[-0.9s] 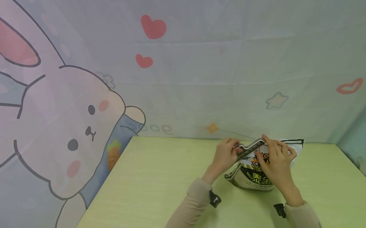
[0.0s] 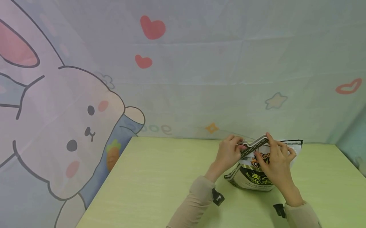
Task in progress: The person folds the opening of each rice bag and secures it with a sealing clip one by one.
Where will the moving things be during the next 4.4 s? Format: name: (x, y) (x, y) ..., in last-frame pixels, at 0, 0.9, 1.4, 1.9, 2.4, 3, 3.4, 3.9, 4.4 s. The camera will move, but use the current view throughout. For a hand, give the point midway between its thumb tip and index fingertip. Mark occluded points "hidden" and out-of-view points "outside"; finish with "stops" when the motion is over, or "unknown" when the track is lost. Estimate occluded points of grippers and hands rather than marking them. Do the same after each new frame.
left hand: (238, 141) (239, 143) (232, 147) (230, 150) (233, 154) stops
right hand: (255, 141) (255, 140) (255, 138) (256, 135) stops

